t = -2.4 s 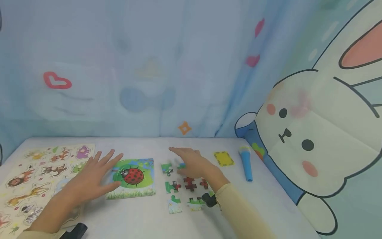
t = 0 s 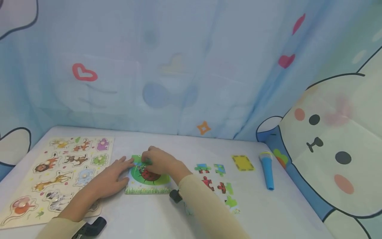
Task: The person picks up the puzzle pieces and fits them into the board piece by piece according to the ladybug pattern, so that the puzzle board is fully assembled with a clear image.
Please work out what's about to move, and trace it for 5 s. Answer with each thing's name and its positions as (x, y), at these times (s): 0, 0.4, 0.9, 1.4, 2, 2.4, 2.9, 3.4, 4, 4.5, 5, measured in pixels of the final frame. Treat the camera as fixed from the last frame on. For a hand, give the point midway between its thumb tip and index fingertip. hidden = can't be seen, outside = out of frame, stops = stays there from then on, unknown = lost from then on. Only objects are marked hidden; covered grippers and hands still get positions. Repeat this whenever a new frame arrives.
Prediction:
blue-green edge puzzle piece with red tab: (203, 168) (203, 168) hidden hidden (202, 168) (197, 164) (179, 160) (159, 161) (151, 161) stops
right hand: (156, 164) (152, 163) (172, 159) (204, 161) (215, 167) (209, 165) (189, 160) (172, 161) (164, 162) (163, 163) (172, 157)

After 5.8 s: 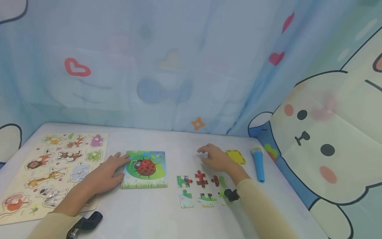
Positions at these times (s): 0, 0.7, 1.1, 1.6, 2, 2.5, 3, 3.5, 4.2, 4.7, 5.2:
blue sky corner puzzle piece: (213, 164) (214, 163) (211, 161) (198, 155) (178, 156) (161, 157) (157, 157) stops
green puzzle piece with ladybug face: (184, 181) (184, 181) (184, 181) (184, 181) (184, 181) (184, 181) (184, 181) (184, 181) (183, 181) (183, 182) (170, 170)
right hand: (210, 155) (225, 161) (223, 162) (211, 156) (192, 156) (177, 157) (171, 159) (176, 158) (195, 176) (197, 180) (185, 170)

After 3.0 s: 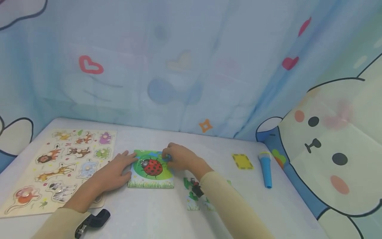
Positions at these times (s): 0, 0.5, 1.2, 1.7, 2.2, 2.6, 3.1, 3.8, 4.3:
green puzzle piece with ladybug face: (189, 183) (189, 183) (190, 183) (190, 183) (177, 171) (157, 166) (142, 166) stops
right hand: (178, 159) (183, 159) (202, 178) (203, 183) (191, 172) (173, 168) (159, 167) stops

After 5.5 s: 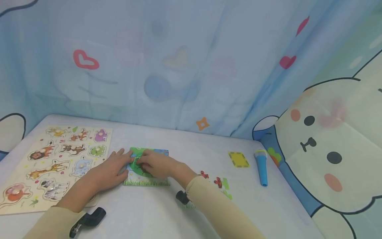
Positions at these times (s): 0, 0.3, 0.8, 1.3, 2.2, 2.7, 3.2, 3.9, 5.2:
red spotted puzzle piece: (205, 175) (205, 175) (205, 175) (204, 177) (204, 179) (195, 170) (171, 165) (150, 164) (148, 166)
right hand: (151, 164) (150, 165) (150, 165) (163, 162) (213, 177) (206, 170) (183, 165) (163, 165) (182, 158)

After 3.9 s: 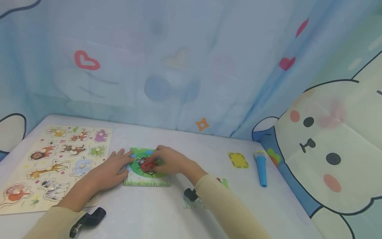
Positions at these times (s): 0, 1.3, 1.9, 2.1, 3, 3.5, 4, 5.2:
red and light green edge puzzle piece: (223, 182) (223, 182) (223, 182) (221, 183) (216, 177) (194, 168) (167, 165) (162, 167)
right hand: (163, 165) (182, 158) (214, 166) (225, 174) (230, 177) (207, 169) (184, 165) (178, 165)

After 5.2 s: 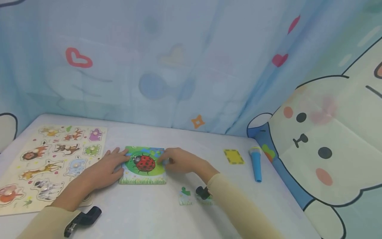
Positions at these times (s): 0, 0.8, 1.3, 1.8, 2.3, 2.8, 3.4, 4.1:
white corner puzzle piece with dark green tab: (185, 197) (185, 197) (185, 195) (175, 181) (152, 172) (137, 173) (129, 176) (128, 177)
right hand: (174, 163) (195, 181) (195, 193) (187, 180) (165, 172) (151, 172) (144, 174) (144, 174)

